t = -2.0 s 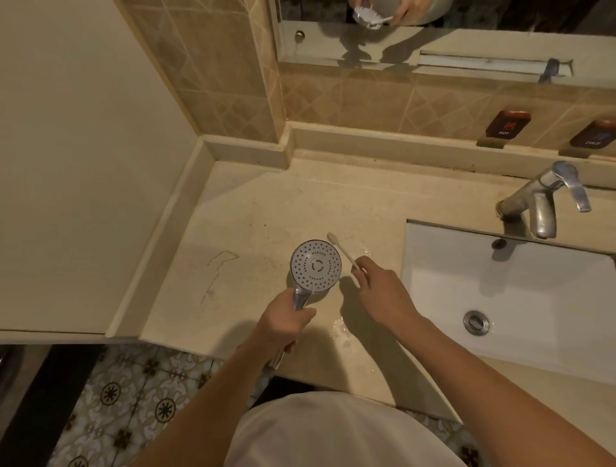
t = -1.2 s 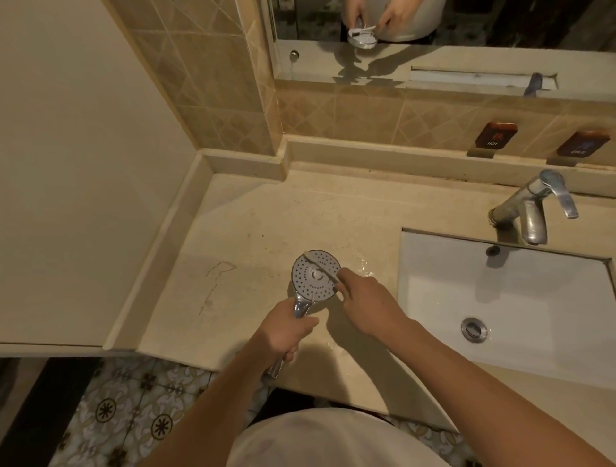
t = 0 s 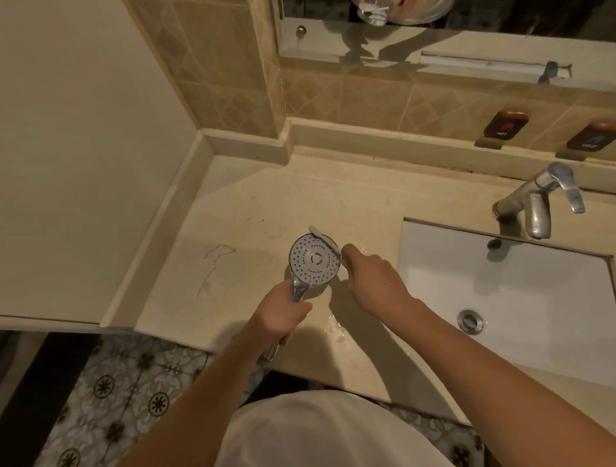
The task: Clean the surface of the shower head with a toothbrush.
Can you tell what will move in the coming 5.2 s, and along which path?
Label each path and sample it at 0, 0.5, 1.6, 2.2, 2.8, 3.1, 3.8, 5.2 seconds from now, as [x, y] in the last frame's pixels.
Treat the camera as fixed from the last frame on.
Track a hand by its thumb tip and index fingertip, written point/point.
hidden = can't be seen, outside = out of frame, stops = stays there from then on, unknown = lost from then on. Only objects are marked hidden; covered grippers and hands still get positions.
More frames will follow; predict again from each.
white toothbrush with dark bristles: [338, 253] [322, 271] [329, 277] [337, 272] [331, 280] [343, 275] [344, 284] [354, 266]
left hand: [306, 304]/[309, 294] [304, 294]/[307, 283] [301, 305]/[301, 293] [300, 312]/[300, 298] [296, 314]/[300, 305] [298, 322]/[299, 316] [305, 315]/[306, 311] [315, 307]/[313, 302]
right hand: [348, 268]/[345, 262] [336, 284]/[329, 272] [336, 278]/[339, 281] [340, 277]/[340, 282] [337, 279]/[337, 292] [347, 278]/[350, 292] [345, 284]/[354, 309] [351, 268]/[360, 292]

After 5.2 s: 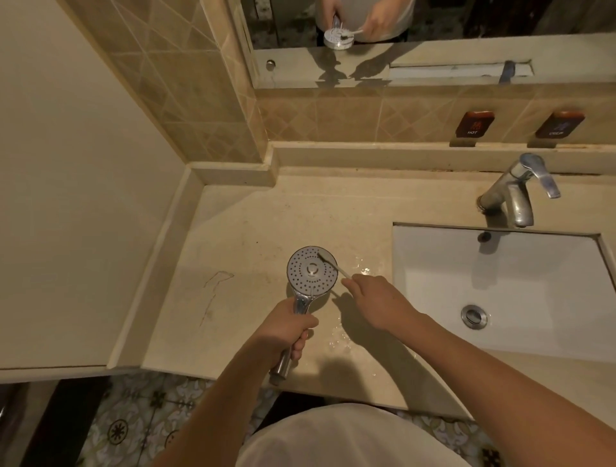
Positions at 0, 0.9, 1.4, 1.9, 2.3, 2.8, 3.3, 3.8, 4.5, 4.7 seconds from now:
chrome handheld shower head: [309, 283] [309, 256] [313, 238] [318, 241] [319, 242] [318, 238] [312, 239] [306, 237] [300, 227] [301, 229]
white toothbrush with dark bristles: [347, 276] [360, 254] [357, 233] [354, 243] [353, 256] [350, 254] [347, 238] [347, 234] [334, 236] [344, 229]
left hand: [315, 321]/[312, 316] [323, 295]/[317, 289] [326, 274]/[320, 270] [329, 276]/[327, 273] [330, 275]/[329, 272] [329, 271]/[331, 267] [328, 264]/[324, 267] [323, 270]/[316, 269] [325, 259]/[312, 257] [325, 262]/[312, 259]
right hand: [345, 278]/[357, 300] [359, 256]/[365, 281] [359, 230]/[364, 260] [356, 240]/[368, 271] [355, 253]/[358, 277] [351, 251]/[367, 278] [351, 241]/[340, 221] [353, 245]/[340, 213] [344, 251]/[327, 219] [352, 244]/[342, 212]

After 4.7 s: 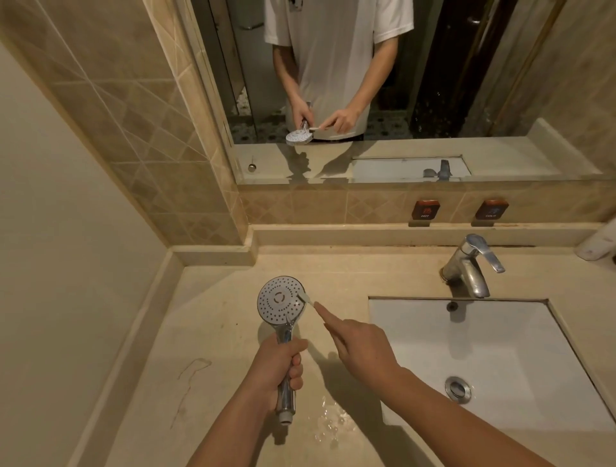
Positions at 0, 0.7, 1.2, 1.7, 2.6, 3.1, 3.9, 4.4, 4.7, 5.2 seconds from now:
chrome handheld shower head: [282, 313] [288, 320] [292, 346] [291, 335] [298, 332] [299, 334] [300, 335] [300, 339] [305, 337] [299, 335]
white toothbrush with dark bristles: [322, 313] [325, 324] [325, 350] [325, 333] [322, 318] [317, 319] [315, 331] [310, 342] [321, 323] [311, 359]
left hand: [307, 346]/[294, 344] [308, 358]/[299, 357] [310, 383]/[301, 382] [305, 373]/[301, 370] [301, 367]/[304, 360] [301, 370]/[302, 362] [300, 372]/[303, 363] [303, 376]/[304, 371] stops
right hand: [331, 327]/[320, 297] [331, 335]/[319, 307] [330, 360]/[317, 332] [327, 340]/[314, 313] [324, 324]/[313, 301] [320, 326]/[308, 301] [323, 342]/[303, 315] [315, 351]/[295, 325] [326, 333]/[314, 305] [318, 366]/[293, 342]

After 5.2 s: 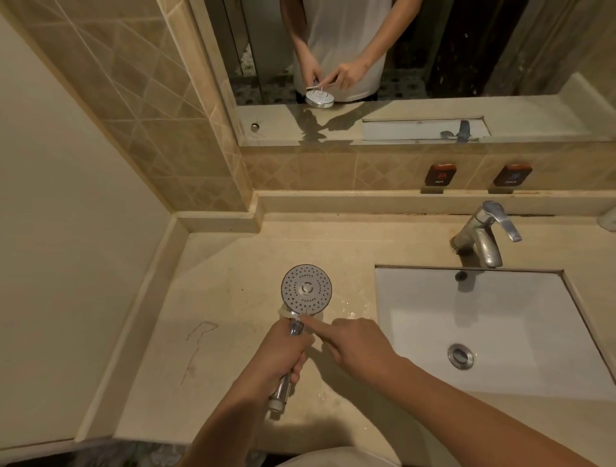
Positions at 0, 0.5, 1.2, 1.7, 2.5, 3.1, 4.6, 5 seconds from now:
chrome handheld shower head: [303, 301] [299, 292] [296, 295] [293, 290] [298, 269] [301, 265] [281, 240] [282, 244]
white toothbrush with dark bristles: [315, 324] [323, 319] [321, 323] [320, 311] [324, 280] [325, 279] [325, 222] [323, 223]
left hand: [309, 338]/[311, 336] [317, 326]/[312, 326] [293, 296]/[309, 330] [293, 296]/[306, 323] [303, 287]/[306, 298] [312, 291]/[312, 296] [292, 272]/[288, 274] [294, 279]/[289, 281]
right hand: [322, 331]/[297, 307] [329, 325]/[310, 297] [328, 328]/[306, 298] [320, 312]/[304, 289] [329, 285]/[314, 266] [330, 286]/[312, 263] [328, 234]/[321, 214] [327, 233]/[319, 211]

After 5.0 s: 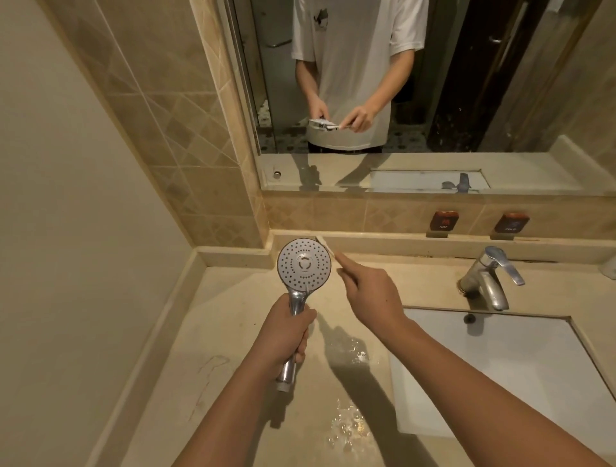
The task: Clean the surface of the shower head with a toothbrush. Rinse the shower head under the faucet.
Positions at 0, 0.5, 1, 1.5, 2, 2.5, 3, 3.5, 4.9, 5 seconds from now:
chrome handheld shower head: [301, 278] [302, 310] [302, 309] [296, 317] [277, 328] [247, 352] [278, 340] [442, 339] [480, 332] [484, 333]
white toothbrush with dark bristles: [339, 260] [320, 302] [335, 295] [343, 308] [349, 359] [326, 366] [322, 380] stops
chrome faucet lever: [505, 265] [505, 265] [505, 265] [505, 265] [505, 265] [505, 265] [505, 265] [505, 265] [496, 262] [493, 262]
left hand: [311, 312]/[307, 314] [311, 343]/[310, 340] [311, 343]/[308, 339] [317, 353]/[309, 348] [307, 356]/[294, 358] [274, 382]/[263, 387] [285, 379]/[283, 381] [442, 381]/[440, 377] [495, 366]/[495, 362] [496, 364]/[498, 361]
right hand: [342, 269]/[335, 249] [326, 313]/[310, 289] [338, 305]/[324, 283] [348, 318]/[337, 297] [351, 364]/[339, 357] [334, 372]/[332, 376] [351, 370]/[353, 374] [514, 349]/[507, 351] [500, 279]/[491, 246] [497, 282]/[489, 244]

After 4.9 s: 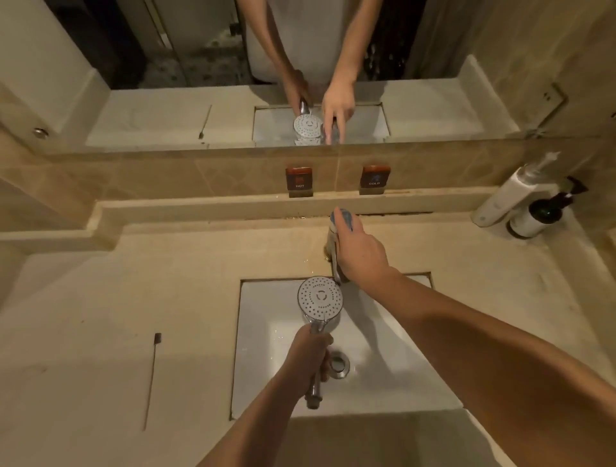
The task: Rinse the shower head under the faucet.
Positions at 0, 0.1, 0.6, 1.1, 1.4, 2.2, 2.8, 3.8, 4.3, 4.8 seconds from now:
chrome handheld shower head: [320, 310] [325, 309] [339, 304] [340, 303] [339, 305] [341, 303] [333, 303] [315, 311] [355, 305] [419, 323]
left hand: [327, 346]/[328, 341] [330, 343]/[333, 339] [346, 337]/[346, 331] [348, 337]/[349, 331] [348, 338]/[350, 331] [350, 336]/[350, 328] [346, 336]/[344, 332] [332, 348]/[326, 345] [369, 348]/[363, 339] [424, 369]/[417, 365]
right hand: [348, 248]/[339, 210] [347, 250]/[338, 207] [341, 239]/[338, 201] [343, 238]/[337, 211] [336, 225]/[335, 211] [337, 225]/[335, 211] [342, 251]/[339, 205] [364, 272]/[359, 236] [395, 305]/[408, 275] [463, 343]/[466, 326]

